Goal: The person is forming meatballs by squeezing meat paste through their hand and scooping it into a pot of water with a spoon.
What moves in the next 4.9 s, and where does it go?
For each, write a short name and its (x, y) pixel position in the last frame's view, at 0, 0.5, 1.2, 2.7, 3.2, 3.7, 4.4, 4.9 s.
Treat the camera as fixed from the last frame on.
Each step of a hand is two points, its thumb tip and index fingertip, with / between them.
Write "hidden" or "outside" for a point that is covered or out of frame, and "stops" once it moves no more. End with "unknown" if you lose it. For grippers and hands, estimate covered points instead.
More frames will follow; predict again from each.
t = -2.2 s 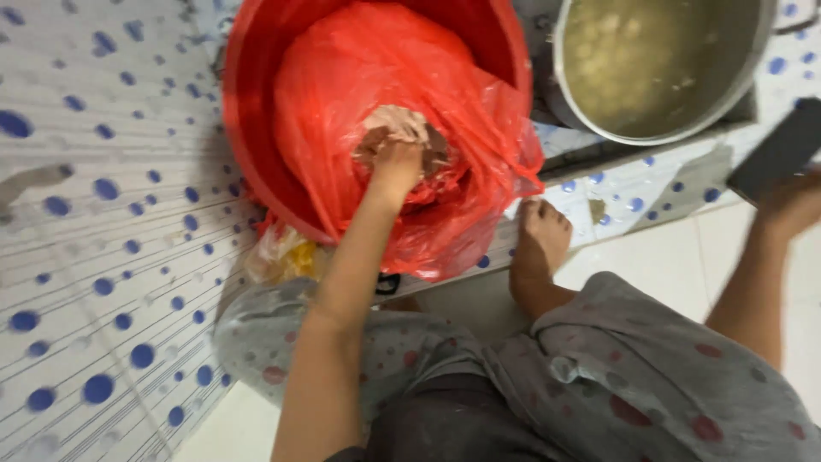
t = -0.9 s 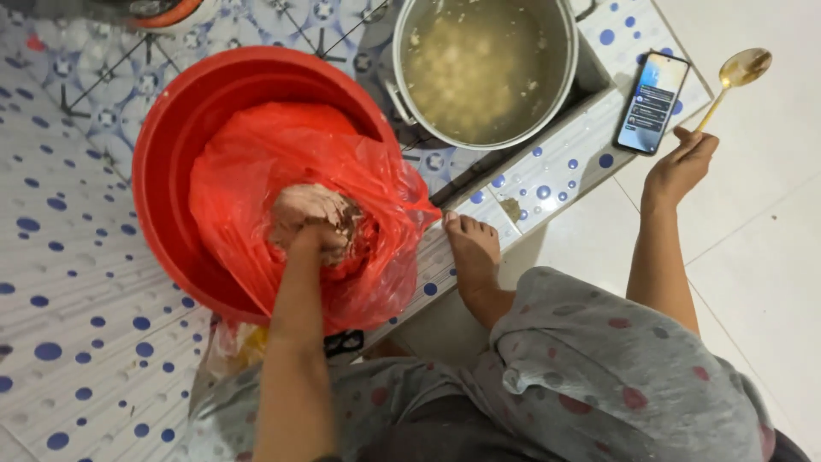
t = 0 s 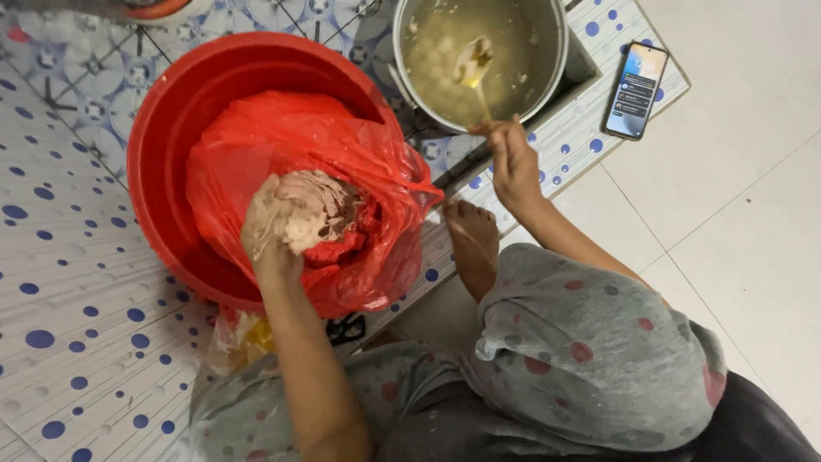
gold spoon: (480, 90) (445, 114) (435, 142) (380, 146) (338, 164) (285, 186) (345, 205) (491, 63)
lump of pink meat paste: (303, 209) (314, 213) (311, 209) (291, 214) (281, 211) (271, 225) (300, 208) (320, 205)
pink meatball: hidden hidden hidden hidden hidden (260, 210) (320, 208) (469, 68)
left hand: (272, 196)/(274, 189) (314, 198)/(301, 200) (283, 201)/(283, 215) (263, 196)/(257, 197) (307, 200)/(294, 197) (301, 201)/(278, 202) (328, 198)/(324, 197) (337, 212)/(335, 212)
right hand: (495, 131)/(487, 141) (466, 149)/(462, 161) (468, 173)/(462, 180) (424, 173)/(419, 178) (385, 187)/(385, 197) (343, 197)/(350, 195) (398, 201)/(397, 213) (519, 82)/(518, 81)

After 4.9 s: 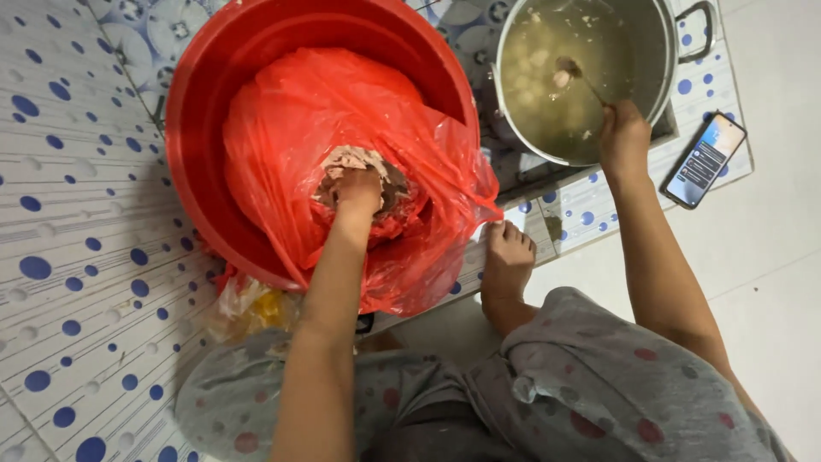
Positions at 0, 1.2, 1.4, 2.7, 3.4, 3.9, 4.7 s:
gold spoon: (585, 81) (571, 104) (569, 103) (575, 99) (530, 86) (372, 163) (562, 116)
lump of pink meat paste: (355, 173) (318, 183) (313, 182) (344, 187) (334, 187) (350, 191) (361, 171)
pink meatball: hidden hidden hidden hidden hidden (347, 173) (535, 98)
left hand: (371, 186)/(368, 184) (310, 169)/(298, 150) (286, 159)/(302, 151) (367, 170)/(358, 165) (351, 164)/(359, 178) (383, 170)/(364, 175) (369, 191)/(370, 181)
right hand: (608, 109)/(606, 108) (609, 136)/(598, 141) (608, 134)/(597, 136) (614, 131)/(602, 131) (575, 127)/(566, 124) (438, 196)/(426, 187) (597, 147)/(588, 147)

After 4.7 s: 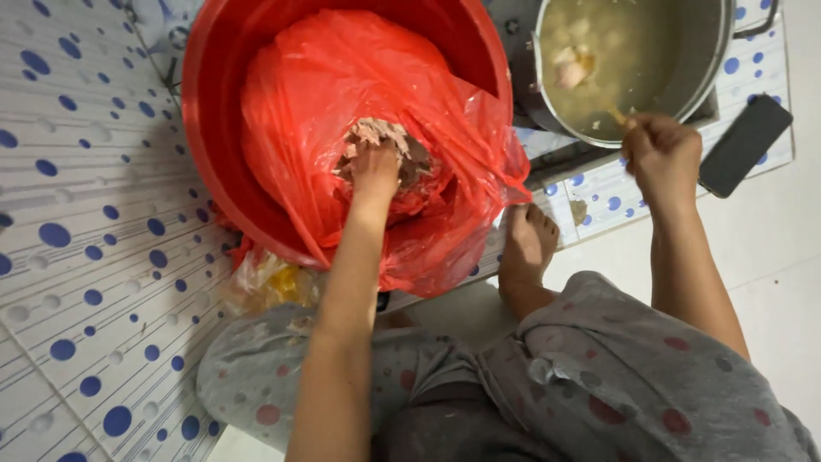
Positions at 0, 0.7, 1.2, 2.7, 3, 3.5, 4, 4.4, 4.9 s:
gold spoon: (598, 92) (640, 56) (606, 47) (614, 57) (590, 57) (416, 134) (423, 158) (558, 102) (667, 49)
lump of pink meat paste: (377, 144) (374, 140) (368, 154) (376, 167) (381, 175) (384, 175) (362, 146) (379, 142) (384, 145)
pink meatball: hidden hidden hidden (360, 150) (359, 147) (376, 154) (388, 151) (530, 71) hidden
left hand: (385, 165)/(385, 155) (390, 168)/(390, 164) (356, 131)/(368, 138) (392, 157)/(381, 133) (392, 154)/(381, 143) (424, 156)/(403, 148) (398, 147)/(393, 143) (385, 156)/(374, 134) (371, 174)/(371, 163)
right hand: (632, 127)/(622, 128) (665, 98)/(655, 95) (637, 91)/(628, 91) (642, 97)/(632, 98) (627, 103)/(615, 101) (488, 169)/(477, 162) (476, 178)/(464, 179) (604, 138)/(602, 147) (672, 92)/(666, 88)

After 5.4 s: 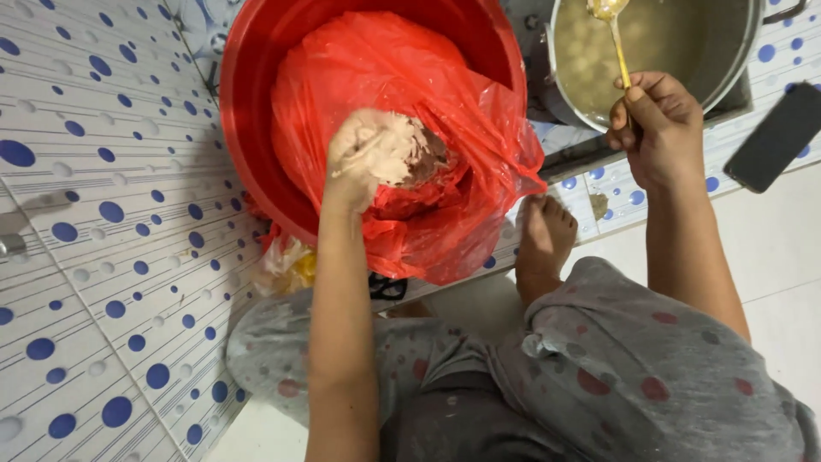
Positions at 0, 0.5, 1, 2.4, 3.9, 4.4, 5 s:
gold spoon: (616, 35) (623, 51) (617, 47) (617, 46) (444, 162) (620, 75) (464, 163)
pink meatball: hidden hidden hidden hidden (412, 156) (594, 61) hidden
left hand: (386, 140)/(384, 124) (390, 138)/(368, 135) (386, 137)/(396, 126) (410, 146)/(399, 124) (417, 157)/(413, 151) (406, 156)/(407, 161) (371, 127)/(375, 120)
right hand: (634, 86)/(627, 85) (637, 96)/(630, 95) (634, 97)/(627, 96) (634, 96)/(627, 97) (499, 178)/(490, 183) (647, 110)/(642, 107) (521, 179)/(510, 175)

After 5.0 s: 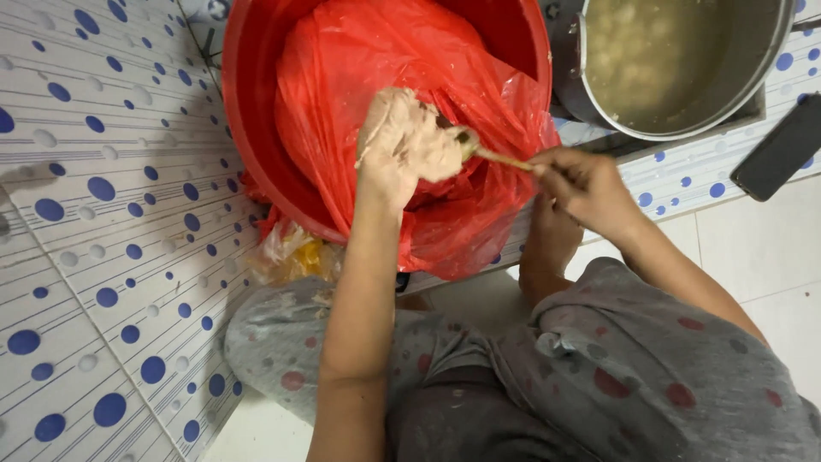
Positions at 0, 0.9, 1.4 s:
gold spoon: (486, 154) (629, 94) (650, 80)
left hand: (399, 110)/(403, 103) (434, 121)/(420, 114) (423, 133)/(416, 118)
right hand: (544, 173)/(532, 169) (670, 117)/(667, 110) (695, 113)/(690, 110)

